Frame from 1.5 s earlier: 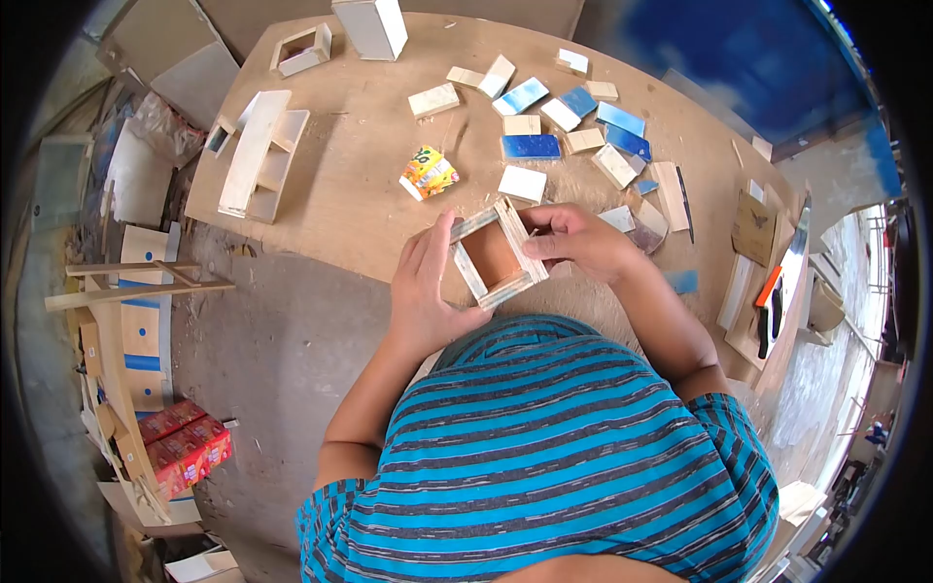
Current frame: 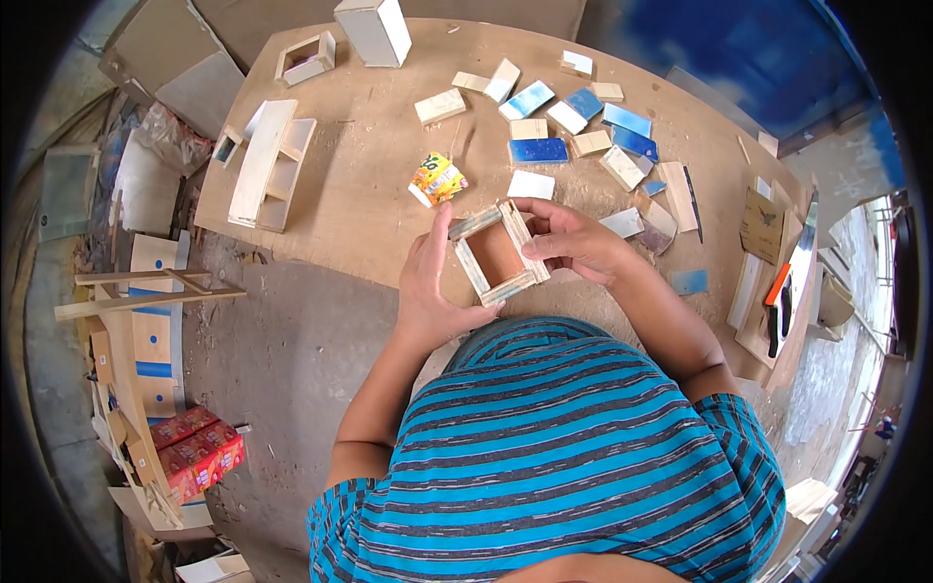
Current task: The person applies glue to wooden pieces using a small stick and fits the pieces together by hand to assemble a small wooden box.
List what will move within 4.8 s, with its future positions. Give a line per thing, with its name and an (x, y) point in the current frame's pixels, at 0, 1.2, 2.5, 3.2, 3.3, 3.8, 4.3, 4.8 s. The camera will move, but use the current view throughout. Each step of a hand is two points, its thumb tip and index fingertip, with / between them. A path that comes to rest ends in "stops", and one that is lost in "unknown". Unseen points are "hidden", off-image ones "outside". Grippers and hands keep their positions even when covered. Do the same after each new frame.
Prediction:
small open wooden box: (497, 255) (479, 269) (466, 249) (459, 251) (459, 252) (462, 252) stops
long dark blue wood piece with white back: (538, 150) (538, 150) (538, 150) (538, 151) (541, 153) (545, 161) (484, 224) (490, 232)
long plain wood piece: (525, 240) (590, 188) (598, 195) stops
left hand: (496, 301)/(443, 203) (492, 303)/(432, 229) (481, 285)/(416, 219) (473, 289)/(408, 220) (474, 289)/(409, 221) (476, 289)/(412, 221) (476, 287)/(427, 223) (476, 288)/(423, 224)
right hand: (525, 253)/(504, 210) (582, 216)/(592, 177) (603, 140)/(596, 130) (556, 144)/(546, 133) (558, 141)/(550, 138) (563, 152)/(551, 148) (505, 232)/(493, 200) (498, 234)/(487, 223)

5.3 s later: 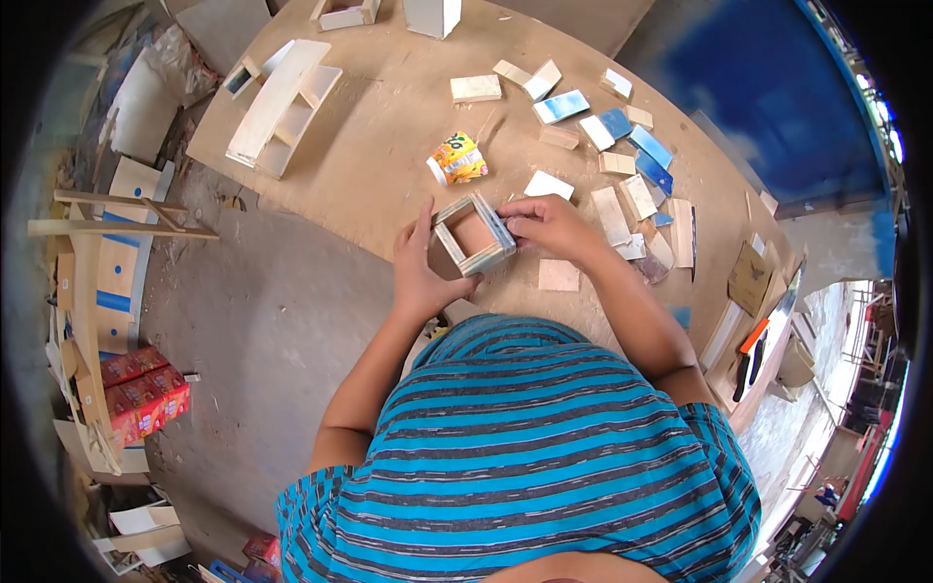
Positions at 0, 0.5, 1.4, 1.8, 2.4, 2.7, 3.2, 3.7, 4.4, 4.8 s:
small open wooden box: (472, 236) (469, 244) (493, 269) (497, 270) (497, 254) (492, 240) (482, 224) (485, 226) (493, 249) (501, 256)
long dark blue wood piece with white back: (496, 222) (511, 228) (550, 266) (550, 265) (545, 243) (531, 204) (517, 197) (511, 197) (548, 234) (558, 251)
left hand: (475, 281)/(428, 200) (486, 304)/(436, 182) (500, 332)/(439, 187) (500, 329)/(436, 185) (501, 316)/(439, 175) (497, 280)/(474, 191) (470, 245)/(482, 221) (469, 250)/(487, 214) (516, 312)/(453, 174) (517, 327)/(446, 178)
right hand: (507, 227)/(496, 214) (523, 295)/(518, 218) (539, 329)/(534, 201) (541, 334)/(537, 195) (530, 317)/(541, 177) (512, 239)/(520, 187) (524, 181)/(517, 190) (520, 198)/(517, 183) (556, 262)/(522, 175) (547, 330)/(530, 185)

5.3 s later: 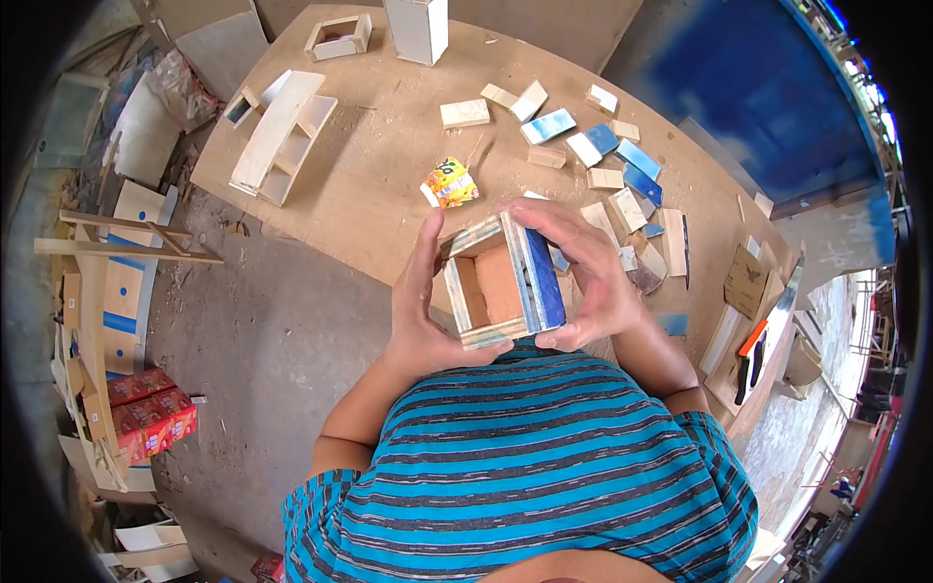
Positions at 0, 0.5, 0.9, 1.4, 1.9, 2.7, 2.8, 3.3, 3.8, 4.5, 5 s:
small open wooden box: (490, 283) (495, 287) (486, 264) (477, 249) (475, 255) (454, 265) stops
long dark blue wood piece with white back: (541, 277) (546, 279) (528, 243) (496, 221) (503, 227) (626, 188) stops
short white wood piece with brown back: (540, 203) (540, 203) (540, 203) (540, 203) (540, 203) (540, 203) (540, 203) (481, 236) (475, 248) (483, 229) (476, 246)
left hand: (509, 347)/(434, 210) (509, 345)/(440, 210) (501, 317)/(449, 196) (459, 270)/(477, 244) (456, 274)/(480, 244) (459, 300)/(414, 233) stops
right hand: (532, 345)/(514, 211) (540, 350)/(521, 210) (518, 304)/(511, 194) (508, 212)/(510, 221) (509, 251)/(506, 220) (627, 202)/(642, 174) (606, 200)/(614, 168) (486, 248)/(491, 230) (478, 248)/(477, 226) (499, 232)/(503, 211) (496, 242)/(497, 222)

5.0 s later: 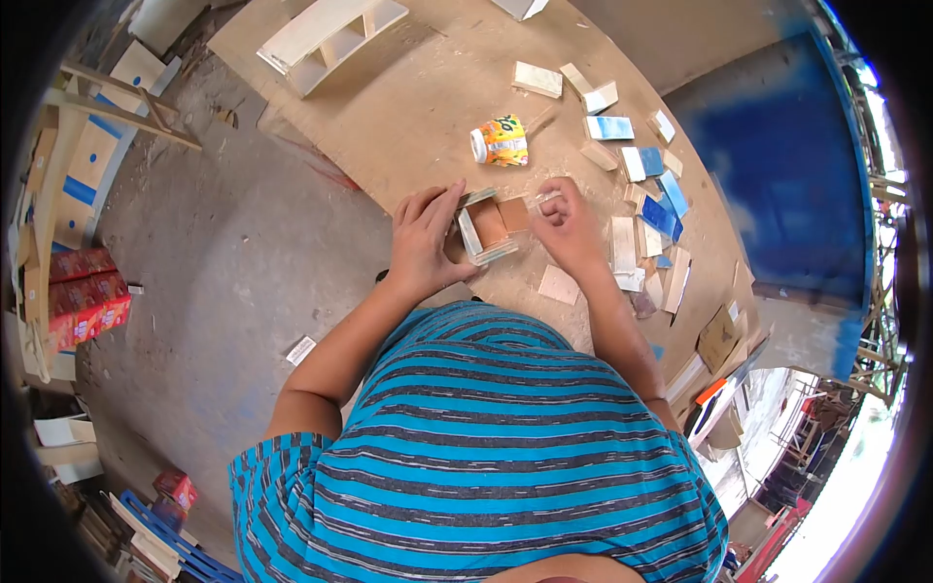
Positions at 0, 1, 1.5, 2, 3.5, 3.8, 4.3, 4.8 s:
short white wood piece with brown back: (515, 214) (509, 210) (512, 209) (511, 212) (562, 186) stops
square pinkish wood piece with pale blue back: (558, 284) (558, 284) (558, 284) (558, 284) (539, 243) (508, 216) (515, 212) (602, 197)
left hand: (474, 264)/(460, 181) (471, 266)/(463, 182) (473, 265)/(463, 183) (472, 264)/(463, 182) (477, 265)/(461, 180) (476, 262)/(463, 180) (478, 264)/(464, 179) (497, 285)/(459, 170)
right hand: (534, 218)/(540, 198) (513, 224)/(516, 192) (521, 222)/(527, 181) (508, 227)/(513, 187) (553, 265)/(555, 237) (517, 217)/(516, 217) (521, 218)/(527, 217) (551, 282)/(583, 197)

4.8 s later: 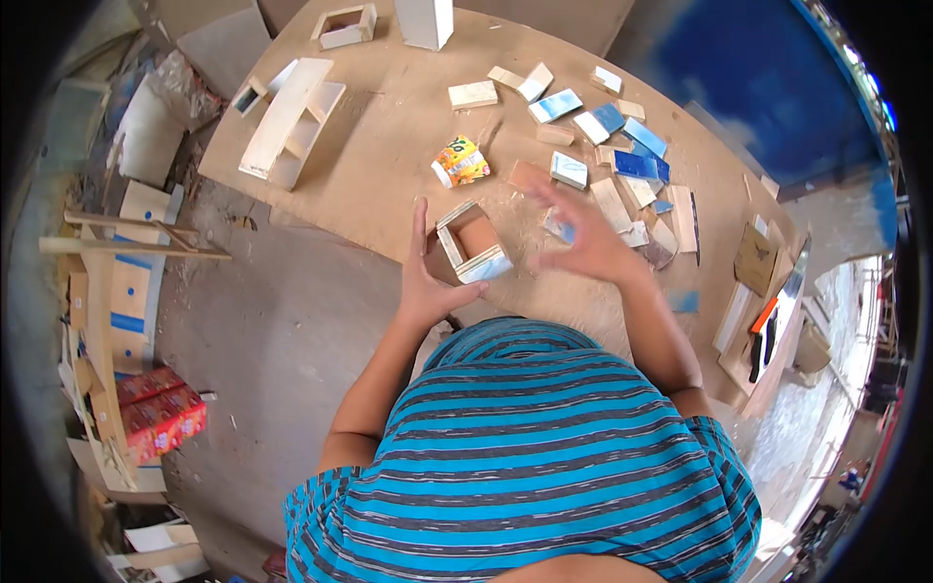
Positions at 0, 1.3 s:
left hand: (488, 285)/(424, 202) (473, 288)/(458, 201)
right hand: (530, 265)/(530, 179) (542, 258)/(519, 221)

